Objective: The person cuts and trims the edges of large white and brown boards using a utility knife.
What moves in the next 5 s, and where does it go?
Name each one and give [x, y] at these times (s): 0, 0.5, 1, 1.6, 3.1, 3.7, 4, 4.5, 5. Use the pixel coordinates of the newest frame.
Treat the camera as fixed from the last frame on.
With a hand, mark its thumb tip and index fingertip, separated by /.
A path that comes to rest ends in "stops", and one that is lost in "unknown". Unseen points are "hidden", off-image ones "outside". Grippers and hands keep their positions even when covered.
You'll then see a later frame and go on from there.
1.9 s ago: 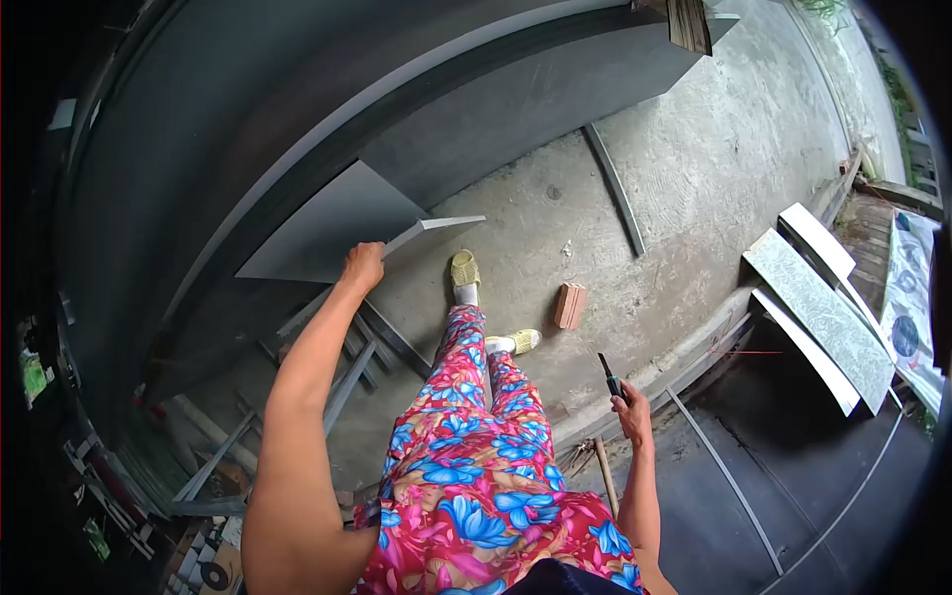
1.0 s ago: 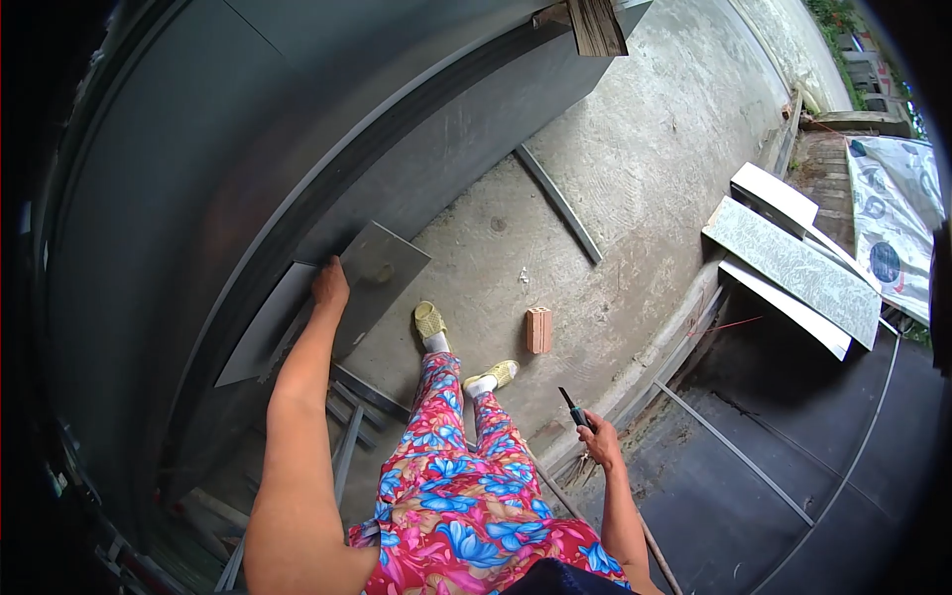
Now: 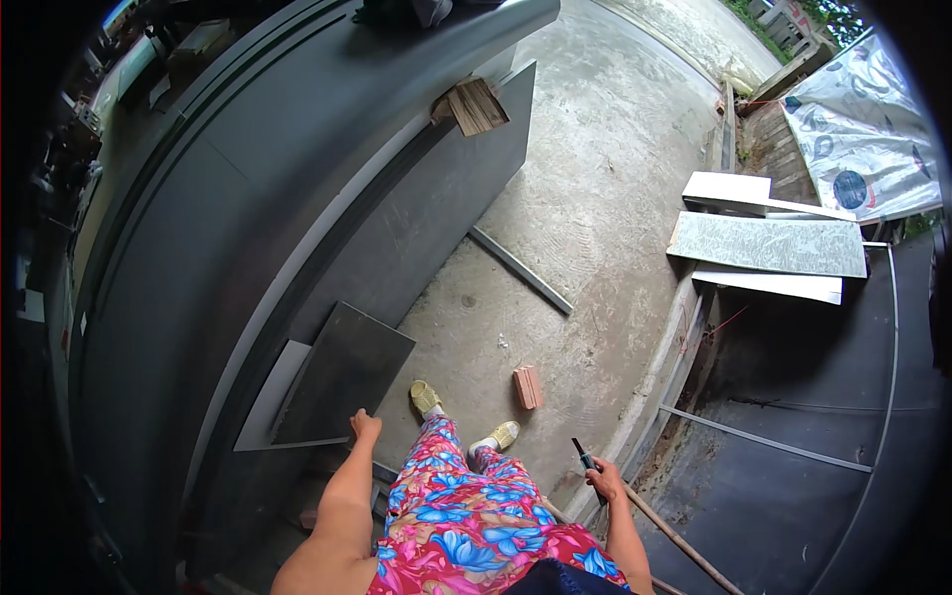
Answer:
teal and black utility knife: [588, 461] [611, 529] [558, 570] [545, 533] [723, 396] [731, 326] [758, 330] [870, 272] [870, 261]
green patterned board with brown back: [769, 244] [769, 244] [769, 244] [769, 244] [769, 244] [769, 244] [769, 244] [769, 244] [792, 266]
left hand: [373, 420]/[364, 411] [413, 399]/[410, 398] [496, 378]/[492, 369] [466, 326]/[462, 315] [578, 268]/[572, 283] [637, 126]/[631, 136] [658, 172]/[649, 180] [701, 170]/[693, 172] [698, 181]/[689, 183]
right hand: [587, 473]/[587, 459] [606, 535]/[606, 529] [553, 571]/[552, 569] [520, 547]/[519, 544] [724, 391]/[722, 389] [730, 324]/[727, 329] [753, 324]/[752, 333] [867, 269]/[869, 272] [866, 261]/[868, 265]

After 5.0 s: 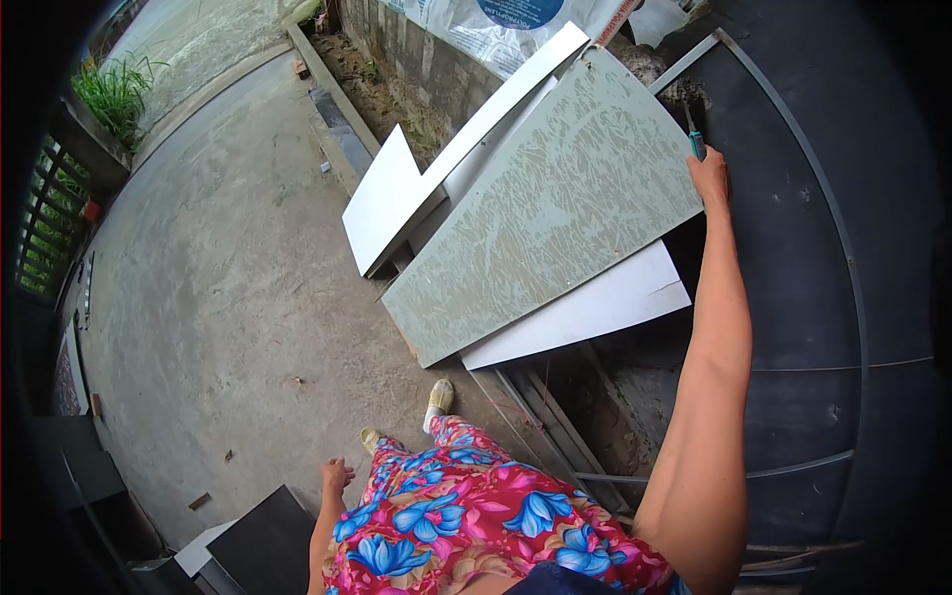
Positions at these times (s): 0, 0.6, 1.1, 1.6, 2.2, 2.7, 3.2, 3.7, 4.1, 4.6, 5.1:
teal and black utility knife: [696, 141] [719, 145] [731, 148] [759, 196] [557, 311] [488, 280] [388, 299] [419, 316] [440, 251] [426, 287] [436, 266]
green patterned board with brown back: [547, 205] [560, 202] [544, 202] [497, 210] [318, 322] [315, 351] [301, 399] [329, 425] [333, 429] [323, 428] [323, 425]
left hand: [341, 457]/[340, 458] [352, 330]/[351, 325] [663, 141]/[682, 53] [589, 146]/[592, 93] [373, 223]/[370, 203] [236, 291]/[209, 294] [197, 504]/[171, 509] [264, 578]/outside outside outside outside
right hand: [689, 155]/[696, 150] [707, 152]/[715, 160] [721, 117]/[726, 139] [775, 170]/[753, 148] [544, 333]/[538, 303] [473, 293]/[476, 292] [402, 310]/[385, 292] [416, 300]/[400, 314] [443, 257]/[438, 242] [460, 302]/[423, 266] [464, 285]/[427, 248]

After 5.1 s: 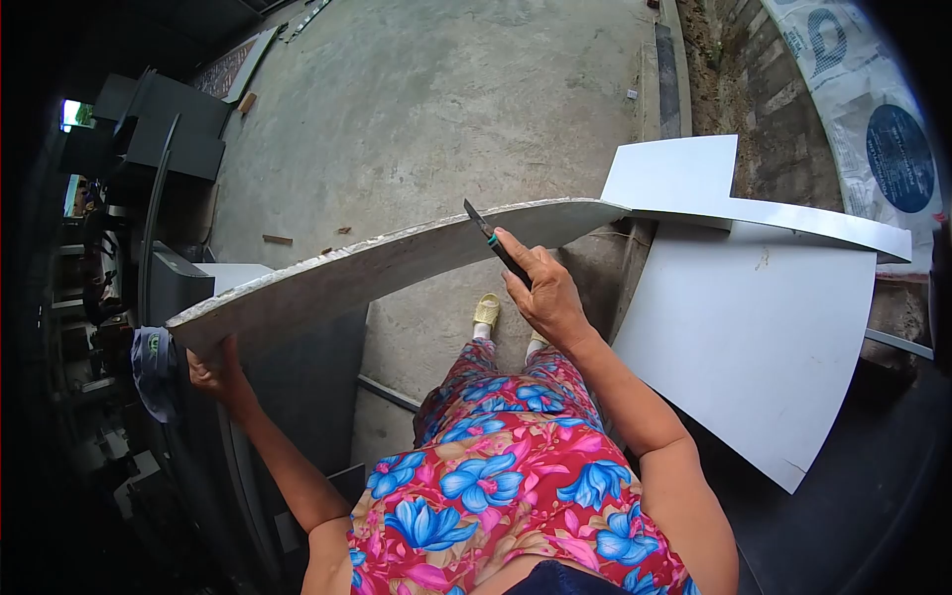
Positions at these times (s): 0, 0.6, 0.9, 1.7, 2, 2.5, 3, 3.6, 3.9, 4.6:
teal and black utility knife: [500, 248] [499, 254] [534, 244] [507, 279] [536, 244] [578, 220] [591, 212] [269, 299] [318, 297] [363, 279]
green patterned board with brown back: [402, 263] [393, 267] [392, 268] [388, 274] [389, 275] [391, 272] [373, 277] [318, 293] [303, 301] [315, 286]
left hand: [227, 331]/[208, 338] [221, 343]/[204, 349] [220, 347]/[202, 351] [218, 360]/[202, 366] [215, 365]/[201, 370] [209, 373]/[197, 381] [207, 367]/[194, 379] [207, 347]/[192, 373] [208, 348]/[193, 374] [198, 345]/[186, 375]
right hand: [511, 279]/[503, 231] [510, 282]/[503, 235] [539, 248]/[536, 225] [522, 265]/[493, 261] [543, 238]/[531, 227] [580, 209]/[572, 207] [587, 198]/[582, 200] [337, 342]/[273, 288] [366, 342]/[320, 286] [403, 324]/[369, 262]

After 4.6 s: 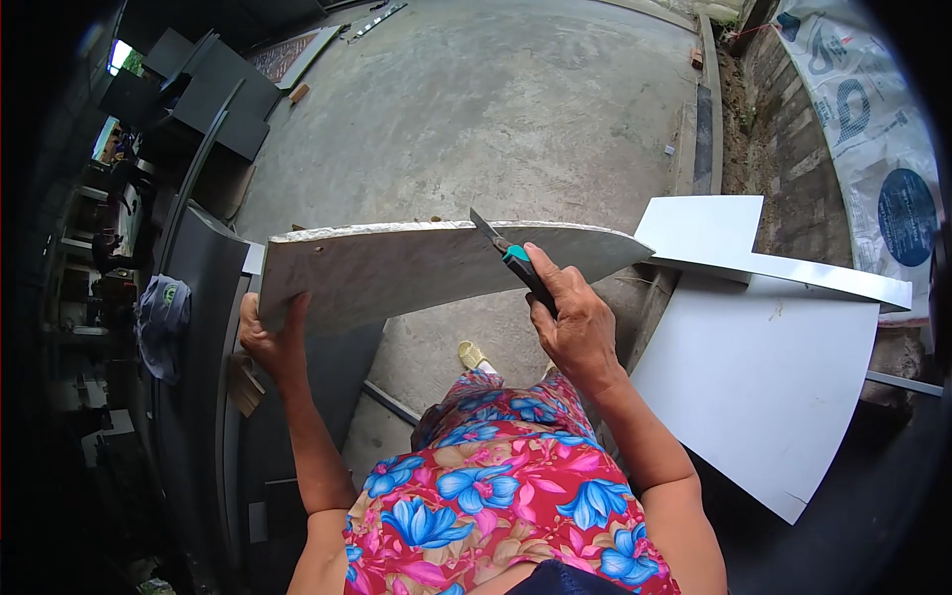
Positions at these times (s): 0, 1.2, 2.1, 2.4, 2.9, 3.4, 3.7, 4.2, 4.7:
teal and black utility knife: [516, 262] [603, 234] [613, 225] [620, 227] [607, 223] [613, 227] stops
green patterned board with brown back: [446, 265] [482, 256] [486, 246] [484, 245] [481, 248] [469, 257] [475, 255] [476, 253] [470, 260]
left hand: [304, 289]/[273, 317] [292, 298]/[269, 302] [282, 280]/[260, 286] [278, 278]/[256, 286] [274, 282]/[253, 289] [258, 304]/[240, 313] [263, 300]/[242, 306] [259, 298]/[240, 309] [250, 310]/[236, 314]
right hand: [535, 304]/[532, 249] [604, 255]/[611, 226] [614, 242]/[620, 219] [619, 243]/[624, 220] [613, 241]/[617, 215] [614, 242]/[619, 219] stops

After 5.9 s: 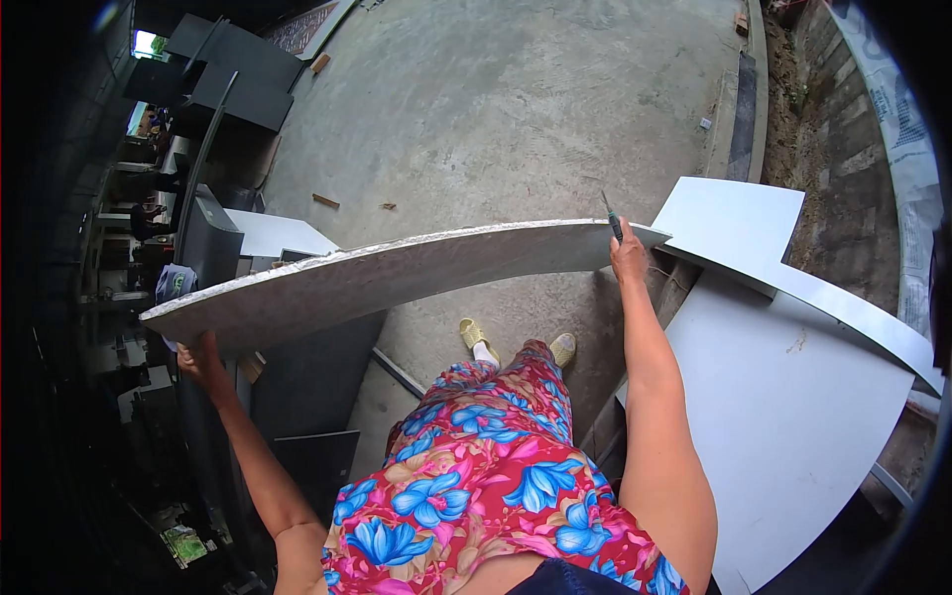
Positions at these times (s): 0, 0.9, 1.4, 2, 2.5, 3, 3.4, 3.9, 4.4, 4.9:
teal and black utility knife: [614, 223] [609, 238] [564, 227] [499, 239] [235, 252] [390, 257] [582, 252] [486, 220] [467, 248] [506, 241]
green patterned board with brown back: [409, 271] [396, 270] [367, 261] [336, 254] [329, 254] [299, 259] [355, 266] [387, 293] [393, 305] [361, 323]
left hand: [208, 330]/[194, 326] [212, 320]/[200, 319] [212, 291]/[203, 294] [213, 253]/[206, 264] [211, 247]/[204, 261] [210, 258]/[203, 266] [211, 283]/[205, 287] [209, 337]/[205, 330] [211, 365]/[216, 355] [220, 386]/[227, 388]
right hand: [616, 242]/[626, 225] [604, 246]/[617, 234] [555, 242]/[566, 224] [482, 245]/[499, 224] [229, 264]/[234, 237] [400, 266]/[398, 253] [566, 254]/[573, 255] [492, 257]/[488, 234] [470, 279]/[477, 256] [511, 270]/[511, 247]

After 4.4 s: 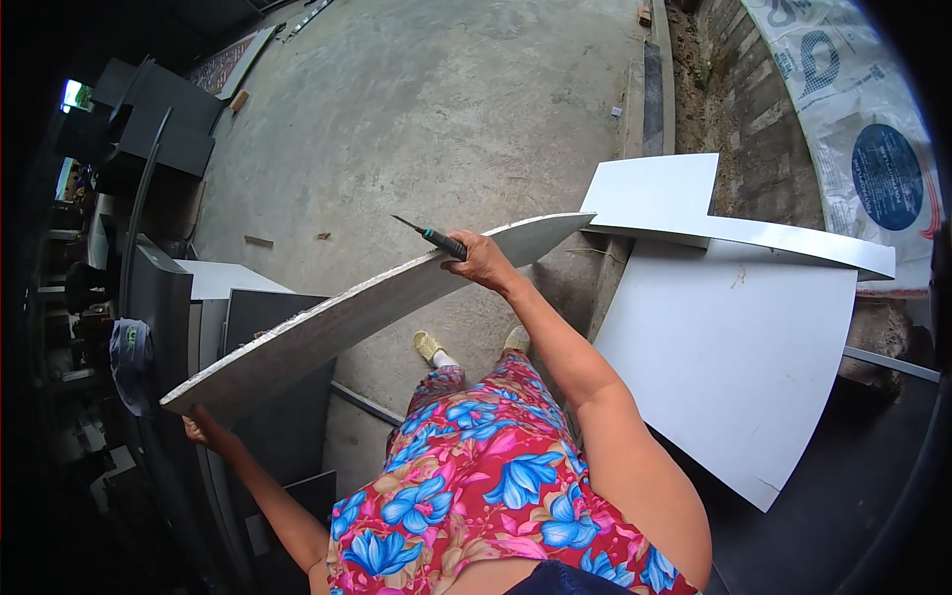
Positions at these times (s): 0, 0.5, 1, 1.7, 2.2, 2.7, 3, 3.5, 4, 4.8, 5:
teal and black utility knife: [439, 241] [465, 234] [515, 214] [485, 238] [501, 265] [520, 291] [505, 315] [504, 334] [553, 341] [575, 284] [519, 282]
green patterned board with brown back: [379, 303] [347, 329] [352, 330] [362, 316] [351, 342] [330, 335] [313, 271] [350, 162] [317, 174] [272, 288] [250, 314]
left hand: [195, 404]/[197, 395] [208, 426]/[215, 428] [199, 451]/[219, 433] [194, 444]/[217, 432] [193, 450]/[218, 432] [175, 382]/[178, 360] [162, 281]/[180, 266] [215, 64]/[231, 47] [220, 107]/[246, 57] [139, 370]/[135, 346] [137, 322]/[129, 330]
right hand: [446, 268]/[448, 247] [474, 260]/[471, 240] [501, 232]/[503, 221] [465, 238]/[474, 250] [481, 266]/[485, 274] [501, 290]/[504, 294] [488, 306]/[490, 312] [500, 322]/[492, 332] [549, 342]/[546, 340] [577, 296]/[568, 283] [522, 293]/[518, 273]

